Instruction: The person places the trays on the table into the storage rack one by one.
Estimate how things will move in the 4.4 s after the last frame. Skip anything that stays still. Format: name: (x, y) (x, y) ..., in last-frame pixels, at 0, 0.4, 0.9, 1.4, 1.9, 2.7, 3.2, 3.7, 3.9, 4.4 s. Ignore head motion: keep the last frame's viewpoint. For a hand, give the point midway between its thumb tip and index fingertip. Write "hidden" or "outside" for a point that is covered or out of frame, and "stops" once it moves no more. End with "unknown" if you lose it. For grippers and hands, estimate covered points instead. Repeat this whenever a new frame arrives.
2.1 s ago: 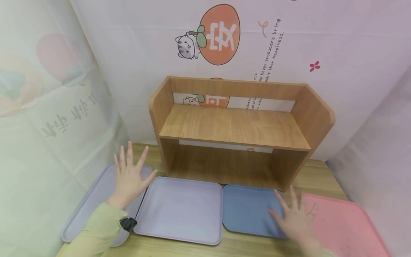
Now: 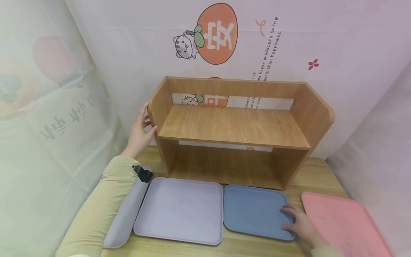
blue tray: (258, 211) (259, 211) (260, 215) (260, 217) (260, 217) (252, 195) (241, 160) (245, 145) (242, 144) (229, 140)
right hand: (284, 219) (290, 217) (295, 216) (295, 219) (299, 214) (297, 197) (288, 172) (285, 161) (279, 158) (257, 158)

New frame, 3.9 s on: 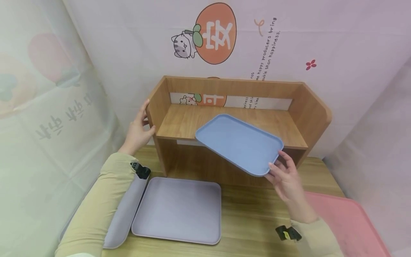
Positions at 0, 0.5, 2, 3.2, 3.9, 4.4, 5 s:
blue tray: (240, 143) (227, 139) (216, 141) (192, 131) (186, 127) (184, 122) (185, 122)
right hand: (277, 158) (256, 158) (254, 154) (222, 147) (216, 141) (223, 134) (224, 134)

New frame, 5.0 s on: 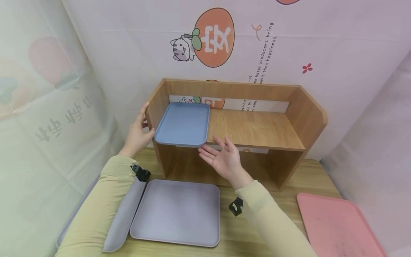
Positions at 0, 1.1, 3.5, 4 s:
pink tray: (338, 230) (338, 230) (332, 226) (324, 224)
right hand: (223, 136) (250, 178) (331, 235) (320, 227)

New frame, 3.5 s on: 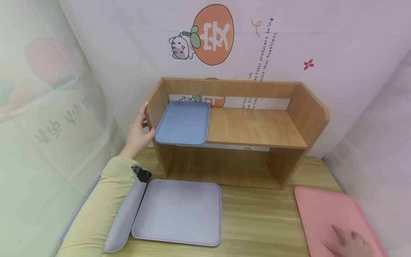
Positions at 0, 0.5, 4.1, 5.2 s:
pink tray: (335, 225) (326, 222) hidden hidden
right hand: (334, 233) (323, 225) unknown

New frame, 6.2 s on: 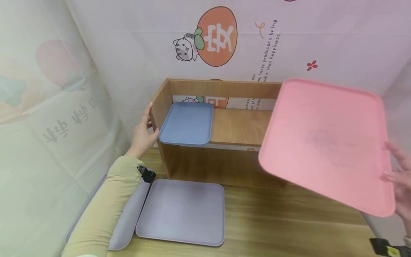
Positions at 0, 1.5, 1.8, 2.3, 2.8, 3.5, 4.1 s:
pink tray: (328, 142) (263, 153) (262, 147) (262, 143) (263, 143) (263, 141) (264, 138)
right hand: (380, 157) (305, 162) (302, 155) (301, 150) (314, 163) (310, 169) (311, 165)

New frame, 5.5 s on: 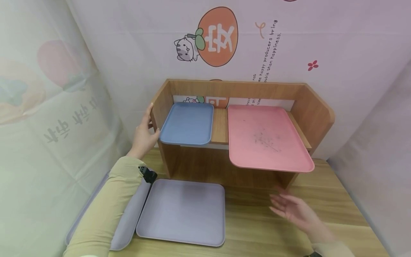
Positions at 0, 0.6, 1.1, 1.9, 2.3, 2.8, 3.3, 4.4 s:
lavender tray: (184, 211) (184, 211) (184, 211) (184, 212) (186, 212) (195, 214) (206, 215) (219, 204)
right hand: (283, 192) (244, 205) (232, 209) (226, 216) (228, 214) (237, 213) (248, 211) (261, 207)

